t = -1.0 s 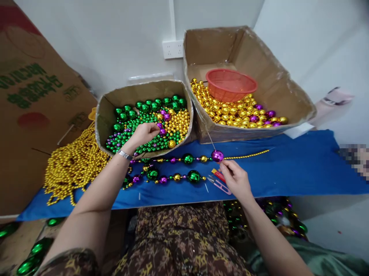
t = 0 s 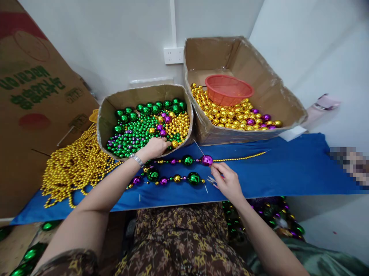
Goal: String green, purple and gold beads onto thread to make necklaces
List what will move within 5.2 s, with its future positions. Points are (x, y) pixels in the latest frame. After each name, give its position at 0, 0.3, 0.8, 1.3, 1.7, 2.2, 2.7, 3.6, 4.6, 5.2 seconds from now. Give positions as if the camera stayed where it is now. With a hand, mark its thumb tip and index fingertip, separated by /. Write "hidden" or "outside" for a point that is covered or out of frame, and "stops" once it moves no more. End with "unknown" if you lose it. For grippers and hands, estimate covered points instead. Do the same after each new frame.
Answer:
green, purple and gold bead necklace: (167, 172) (167, 172) (167, 172) (167, 172) (167, 172) (167, 172) (161, 171) (161, 169) (175, 174) (174, 178)
large purple bead: (207, 160) (205, 163) (200, 165) (200, 165) (200, 166) (202, 164) (205, 173) (205, 176) (201, 162) hidden
small green bead: hidden (166, 136) (177, 145) (179, 148) (179, 148) hidden hidden hidden hidden hidden
long beading needle: (200, 150) (197, 153) (189, 155) (189, 156) (189, 157) (195, 158) (209, 165) (254, 158) (256, 172) (256, 172)
left hand: (166, 147)/(168, 148) (168, 141)/(170, 138) (176, 144)/(178, 143) (178, 147)/(179, 143) (180, 148)/(180, 144) (190, 150)/(188, 143) (207, 168)/(208, 169) (211, 167)/(210, 169) (207, 147)/(203, 151) (203, 155)/(198, 158)
right hand: (213, 168)/(208, 167) (212, 171)/(207, 169) (208, 172)/(202, 169) (208, 173)/(202, 169) (208, 173)/(202, 170) (209, 170)/(204, 167) (213, 169)/(209, 162) (257, 152)/(254, 156) (267, 144)/(265, 143) (201, 154)/(191, 150)

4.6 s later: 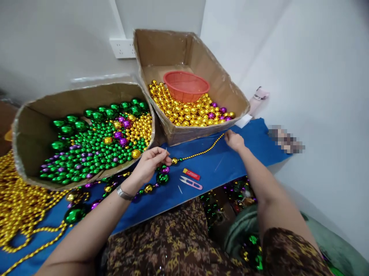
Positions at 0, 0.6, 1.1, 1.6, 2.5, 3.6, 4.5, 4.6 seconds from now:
green, purple and gold bead necklace: (144, 186) (135, 198) (129, 203) (131, 204) (118, 213) (120, 217) stops
left hand: (169, 152)/(167, 155) (165, 162)/(161, 166) (166, 174)/(163, 180) unknown
right hand: (226, 135)/(225, 134) (164, 161)/(152, 159) (134, 151)/(141, 146) (89, 197)/(98, 184) (158, 167)/(152, 165) (156, 168)/(153, 167) (147, 193)/(146, 181) (146, 194)/(147, 182)

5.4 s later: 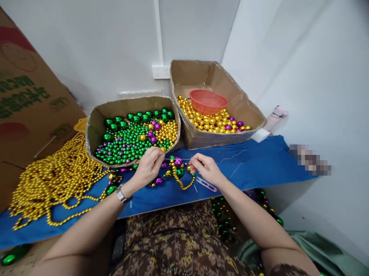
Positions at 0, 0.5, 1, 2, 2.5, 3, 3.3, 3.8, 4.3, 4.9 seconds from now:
green, purple and gold bead necklace: (163, 178) (164, 181) (165, 177) (151, 155) (159, 170) (164, 178) (166, 178) (165, 176) (164, 184) (166, 182)
large purple bead: (178, 162) (178, 162) (177, 162) (156, 103) (158, 119) hidden hidden hidden (174, 166) (172, 163)
left hand: (165, 156)/(165, 160) (168, 154)/(169, 159) (170, 154)/(167, 159) (133, 28)/(149, 50) (153, 81)/(146, 94) (177, 128)/(175, 135) (177, 132)/(173, 141) (175, 143)/(170, 149) (173, 157)/(171, 163) (166, 159)/(166, 165)
right hand: (190, 160)/(190, 165) (186, 158)/(187, 164) (202, 146)/(204, 152) (172, 80)/(196, 89) (186, 60)/(190, 102) (173, 140)/(185, 150) (176, 149)/(179, 160) (175, 147)/(171, 143) (180, 167)/(175, 163) (183, 151)/(184, 153)

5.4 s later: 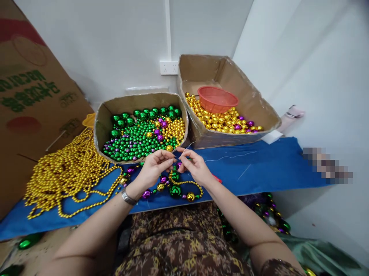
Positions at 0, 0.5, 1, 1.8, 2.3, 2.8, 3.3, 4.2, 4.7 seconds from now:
large purple bead: (180, 164) (179, 164) (180, 163) (182, 161) (182, 165) (185, 172) (183, 171) (179, 168) (185, 168)
left hand: (175, 160)/(173, 158) (171, 163)/(177, 167) (177, 167)/(179, 164) (161, 154)/(159, 162) (175, 157)/(180, 159) (175, 156)/(177, 161) (175, 155)/(177, 159) (169, 155)/(169, 161) (166, 154)/(163, 162)
right hand: (181, 157)/(181, 159) (181, 158)/(179, 160) (179, 159)/(179, 164) (195, 155)/(196, 162) (183, 156)/(180, 158) (180, 148)/(175, 146) (177, 167)/(174, 165) (184, 160)/(185, 163) (199, 156)/(201, 161)

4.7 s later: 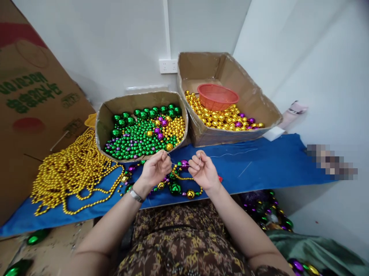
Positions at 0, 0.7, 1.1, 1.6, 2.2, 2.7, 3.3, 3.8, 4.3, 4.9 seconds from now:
green, purple and gold bead necklace: (173, 182) (170, 186) (172, 187) (180, 182) (174, 182) (174, 184) (175, 184) (173, 174) (174, 184) (172, 181)
large purple bead: (184, 165) hidden hidden (192, 168) (188, 168) (190, 173) (191, 174) (175, 154) (191, 172) (191, 170)
small green bead: hidden hidden hidden hidden hidden hidden hidden (168, 149) (186, 166) (186, 164)
pink thread snips: (212, 182) (212, 182) (212, 182) (212, 182) (211, 170) (192, 167) (194, 164) (204, 181) (209, 184) (209, 184)
red lighter: (220, 179) (220, 179) (220, 179) (220, 179) (220, 179) (220, 179) (220, 179) (220, 179) (212, 162) (189, 146)
left hand: (165, 151)/(162, 159) (175, 156)/(177, 162) (187, 166)/(187, 158) (188, 162)/(187, 158) (184, 165)/(183, 155) (187, 172)/(188, 158) (187, 172)/(188, 158) (168, 151)/(164, 135) (187, 169)/(189, 154) (187, 168)/(189, 152)
right hand: (198, 153)/(200, 158) (178, 166)/(177, 170) (180, 142)/(180, 153) (203, 141)/(200, 143) (213, 170)/(207, 169) (194, 168)/(192, 169) (198, 165)/(194, 166) (206, 181)/(206, 175) (212, 170)/(208, 164) (191, 159)/(192, 162)

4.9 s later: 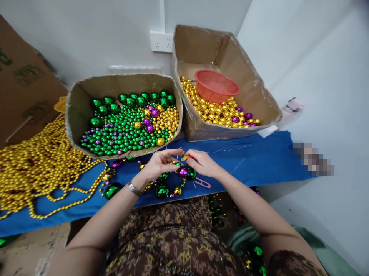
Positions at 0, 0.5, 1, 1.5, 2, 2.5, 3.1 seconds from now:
green, purple and gold bead necklace: (162, 184) (162, 183) (162, 184) (162, 187) (160, 191) (162, 186) (180, 187)
large purple bead: (183, 172) (184, 172) (184, 172) hidden hidden hidden (213, 125)
small green bead: (178, 165) (178, 164) (179, 164) (182, 163) (180, 166) (196, 152) (222, 106)
red lighter: (186, 159) (181, 157) (185, 157) (189, 169) (184, 183) (204, 168) (252, 135)
left hand: (179, 169)/(182, 151) (178, 169)/(181, 151) (179, 169)/(182, 149) (179, 162)/(182, 148) (179, 163)/(181, 152) (170, 145)/(169, 133) (165, 171)/(167, 158)
right hand: (184, 159)/(185, 161) (181, 155)/(180, 159) (181, 157)/(183, 159) (183, 167)/(182, 159) (185, 168)/(181, 161) (198, 157)/(195, 148) (224, 119)/(218, 99)

